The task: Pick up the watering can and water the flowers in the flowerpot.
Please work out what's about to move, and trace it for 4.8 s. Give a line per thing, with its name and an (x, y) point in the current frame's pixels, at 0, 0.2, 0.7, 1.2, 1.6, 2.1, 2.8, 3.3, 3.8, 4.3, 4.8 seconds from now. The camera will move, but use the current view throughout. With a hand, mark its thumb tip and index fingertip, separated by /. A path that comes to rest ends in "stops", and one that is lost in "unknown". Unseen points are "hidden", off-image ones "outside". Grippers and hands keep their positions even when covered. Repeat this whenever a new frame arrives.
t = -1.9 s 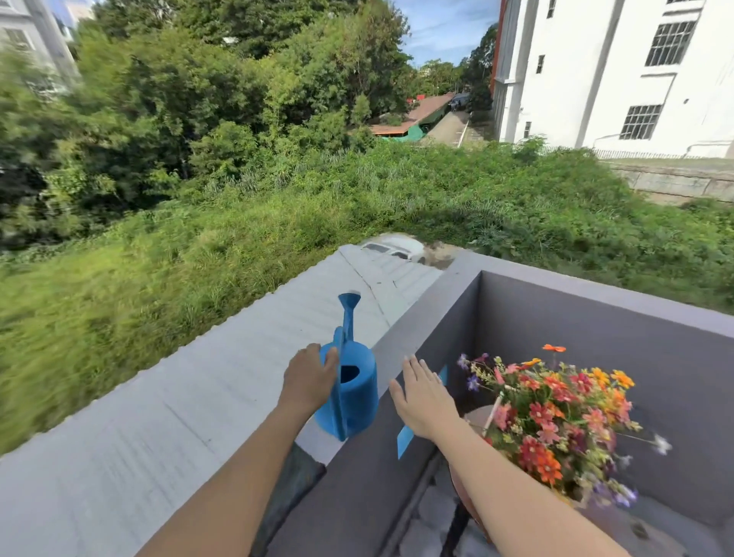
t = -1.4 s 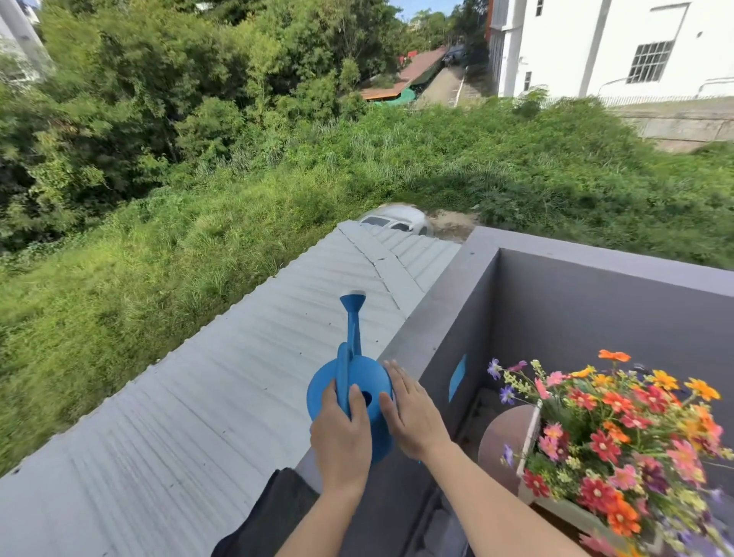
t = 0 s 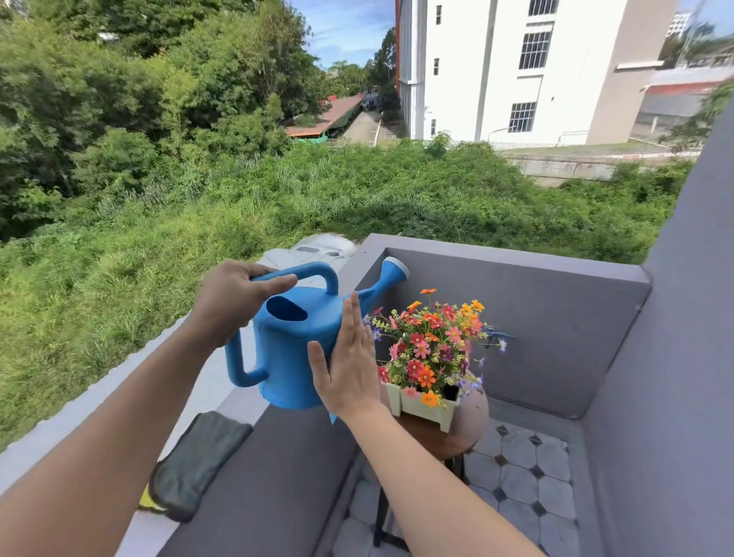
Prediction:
blue watering can: (300, 345) (295, 347) (276, 330) (265, 323) (266, 317) (266, 308) (254, 298) (281, 278) (282, 284) (270, 280) (270, 281)
left hand: (294, 275)/(288, 283) (297, 277)/(293, 281) (308, 261)/(304, 254) (305, 269)/(302, 255) (303, 261)/(300, 250) (319, 251)/(315, 245) (321, 246)/(316, 242) (338, 215)/(324, 213) (344, 223)/(334, 219) (335, 222)/(324, 218) (329, 216)/(315, 213)
right hand: (314, 339)/(348, 296) (308, 351)/(341, 306) (284, 338)/(321, 297) (270, 335)/(298, 290) (272, 329)/(309, 285) (274, 320)/(313, 278) (268, 312)/(310, 272) (301, 284)/(335, 245) (303, 290)/(338, 251) (292, 289)/(328, 250) (294, 285)/(328, 246)

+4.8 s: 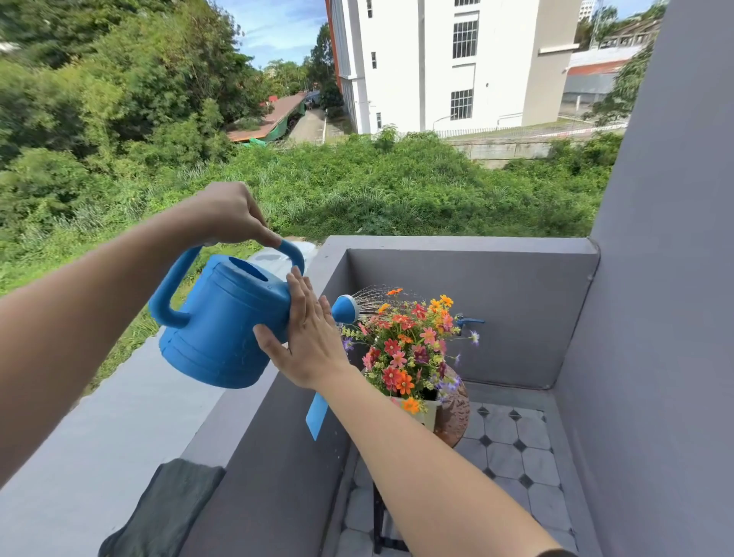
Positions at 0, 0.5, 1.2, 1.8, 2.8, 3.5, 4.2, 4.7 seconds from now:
blue watering can: (229, 322) (219, 343) (229, 351) (237, 337) (233, 338) (230, 347) (247, 378) (217, 392)
left hand: (288, 241)/(271, 238) (287, 262)/(272, 260) (304, 273)/(291, 270) (310, 261)/(294, 256) (301, 257)/(277, 253) (287, 262)/(273, 258) (225, 307)/(226, 304) (185, 346)/(186, 345)
right hand: (258, 324)/(292, 272) (245, 346)/(283, 290) (254, 361)/(298, 304) (270, 346)/(307, 289) (268, 344)/(303, 284) (252, 351)/(291, 289) (241, 381)/(254, 324) (221, 377)/(238, 343)

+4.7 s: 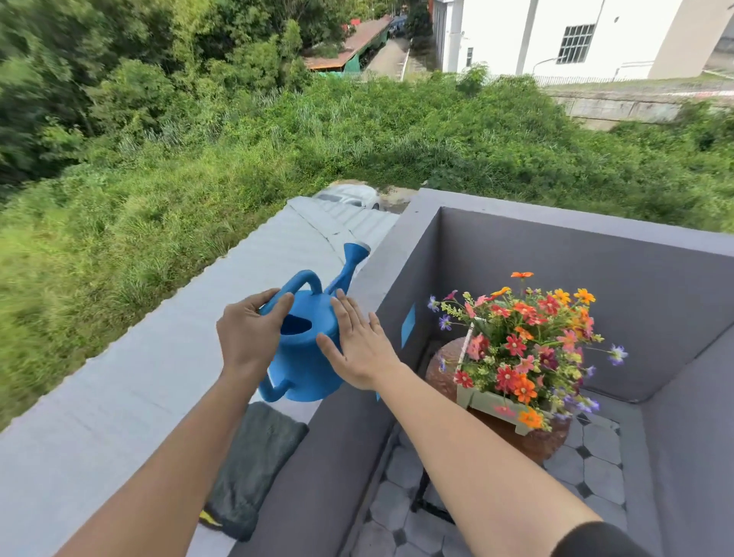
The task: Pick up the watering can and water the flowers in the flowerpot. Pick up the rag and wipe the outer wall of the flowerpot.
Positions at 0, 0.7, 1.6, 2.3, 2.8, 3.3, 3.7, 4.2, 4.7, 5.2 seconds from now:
cream flowerpot with colorful flowers: (518, 370) (518, 370) (518, 370) (518, 370) (518, 370) (518, 359) (517, 362) (529, 349) (540, 334) (558, 296)
dark gray and yellow rag: (255, 465) (255, 465) (255, 465) (247, 467) (403, 464) (467, 417) (477, 418) (488, 397) (501, 383) (509, 309)
left hand: (286, 293)/(286, 291) (294, 310)/(287, 311) (258, 373)/(258, 363) (302, 479)/(277, 432) (383, 424)/(388, 432) (471, 393)/(457, 384) (476, 395)/(459, 398) (487, 371)/(480, 360) (493, 365)/(484, 352) (468, 288)/(454, 270)
right hand: (317, 332)/(333, 296) (326, 331)/(338, 300) (351, 376)/(369, 363) (310, 412)/(320, 429) (421, 408)/(417, 423) (524, 423)/(555, 419) (518, 418)/(522, 418) (528, 378)/(558, 371) (537, 365)/(552, 360) (566, 320)/(569, 319)

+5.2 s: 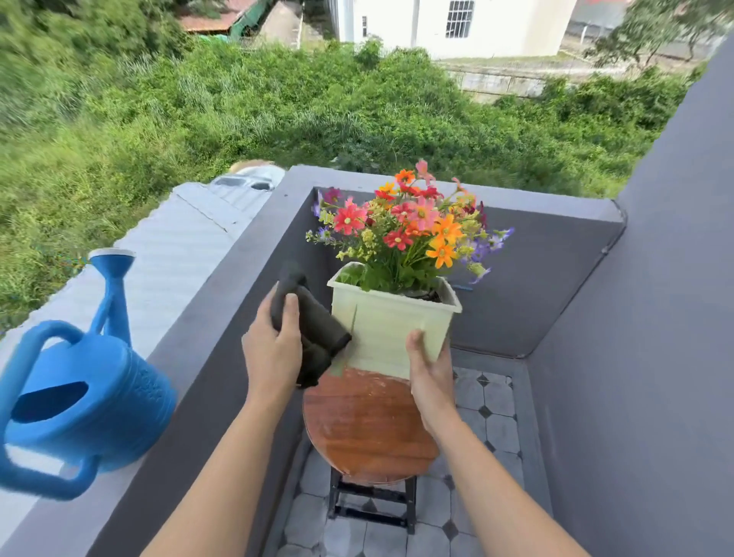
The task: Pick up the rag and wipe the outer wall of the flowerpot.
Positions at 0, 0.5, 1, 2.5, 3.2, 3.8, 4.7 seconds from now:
cream flowerpot with colorful flowers: (396, 293) (379, 223) (362, 230) (443, 258) (425, 284) (424, 253) (437, 199)
dark gray and yellow rag: (312, 333) (280, 271) (294, 292) (242, 283) (286, 305) (260, 309) (277, 433)
left hand: (295, 296)/(280, 272) (330, 279)/(314, 235) (307, 330)/(340, 275) (221, 241)/(220, 229) (315, 264)/(357, 233) (324, 322)/(315, 252) (347, 423)/(347, 339)
right hand: (410, 320)/(425, 310) (400, 274)/(441, 242) (387, 277)/(425, 251) (519, 307)/(481, 285) (507, 332)/(456, 304) (503, 317)/(457, 284) (542, 299)/(457, 261)

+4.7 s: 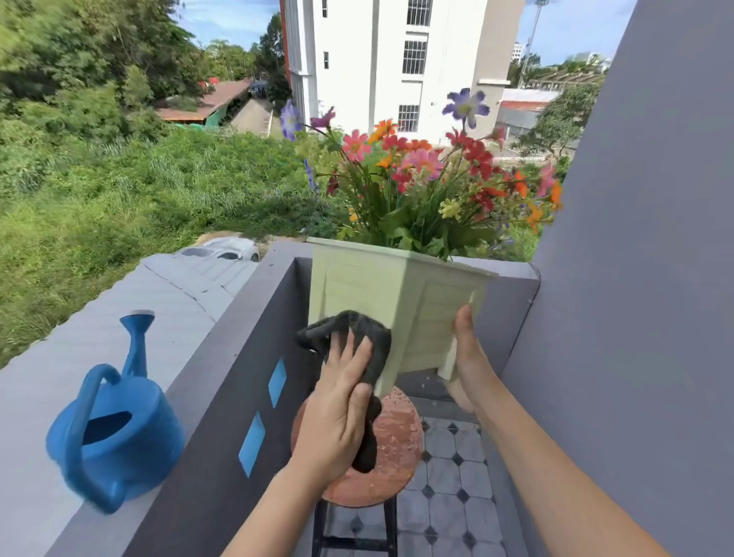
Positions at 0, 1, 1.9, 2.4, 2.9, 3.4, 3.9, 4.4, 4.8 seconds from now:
cream flowerpot with colorful flowers: (404, 264) (369, 264) (389, 283) (401, 296) (405, 297) (414, 282) (406, 278) (386, 265) (384, 280)
dark gray and yellow rag: (353, 350) (312, 383) (347, 378) (350, 324) (345, 312) (334, 411) (320, 399) (322, 405) (325, 393)
left hand: (368, 378)/(367, 331) (315, 329)/(314, 311) (351, 359)/(350, 367) (350, 335)/(354, 288) (338, 308)/(332, 264) (312, 349)/(336, 371) (331, 337)/(327, 318) (337, 354)/(329, 333) (342, 364)/(325, 348)
right hand: (459, 311)/(419, 302) (440, 301)/(399, 301) (438, 316)/(423, 319) (445, 336)/(429, 333) (455, 344)/(434, 333) (471, 331)/(456, 334) (471, 332)/(445, 314) (457, 295)/(434, 291) (400, 326)/(404, 315)

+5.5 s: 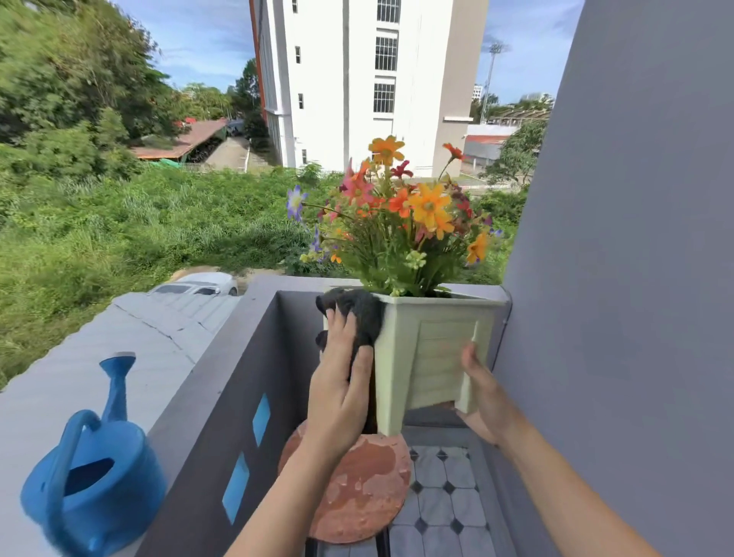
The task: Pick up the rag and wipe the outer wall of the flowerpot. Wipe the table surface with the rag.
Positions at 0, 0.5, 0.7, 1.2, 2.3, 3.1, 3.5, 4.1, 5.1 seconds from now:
cream flowerpot with colorful flowers: (411, 304) (411, 309) (414, 308) (418, 315) (427, 324) (437, 318) (430, 310) (411, 309) (414, 306)
dark gray and yellow rag: (356, 322) (351, 330) (335, 348) (372, 423) (360, 478) (402, 448) (362, 414) (323, 434) (374, 482)
left hand: (360, 332)/(340, 292) (340, 309)/(340, 277) (321, 300)/(321, 286) (357, 343)/(364, 374) (374, 495)/(360, 488) (414, 456)/(411, 431) (374, 414)/(363, 395) (334, 440)/(302, 429) (373, 450)/(358, 464)
right hand: (467, 351)/(428, 341) (460, 354)/(441, 374) (453, 352)/(434, 378) (447, 355)/(434, 353) (434, 356)/(443, 359) (439, 348)/(451, 355) (433, 339)/(445, 345) (420, 337)/(430, 335) (423, 339)/(437, 336)

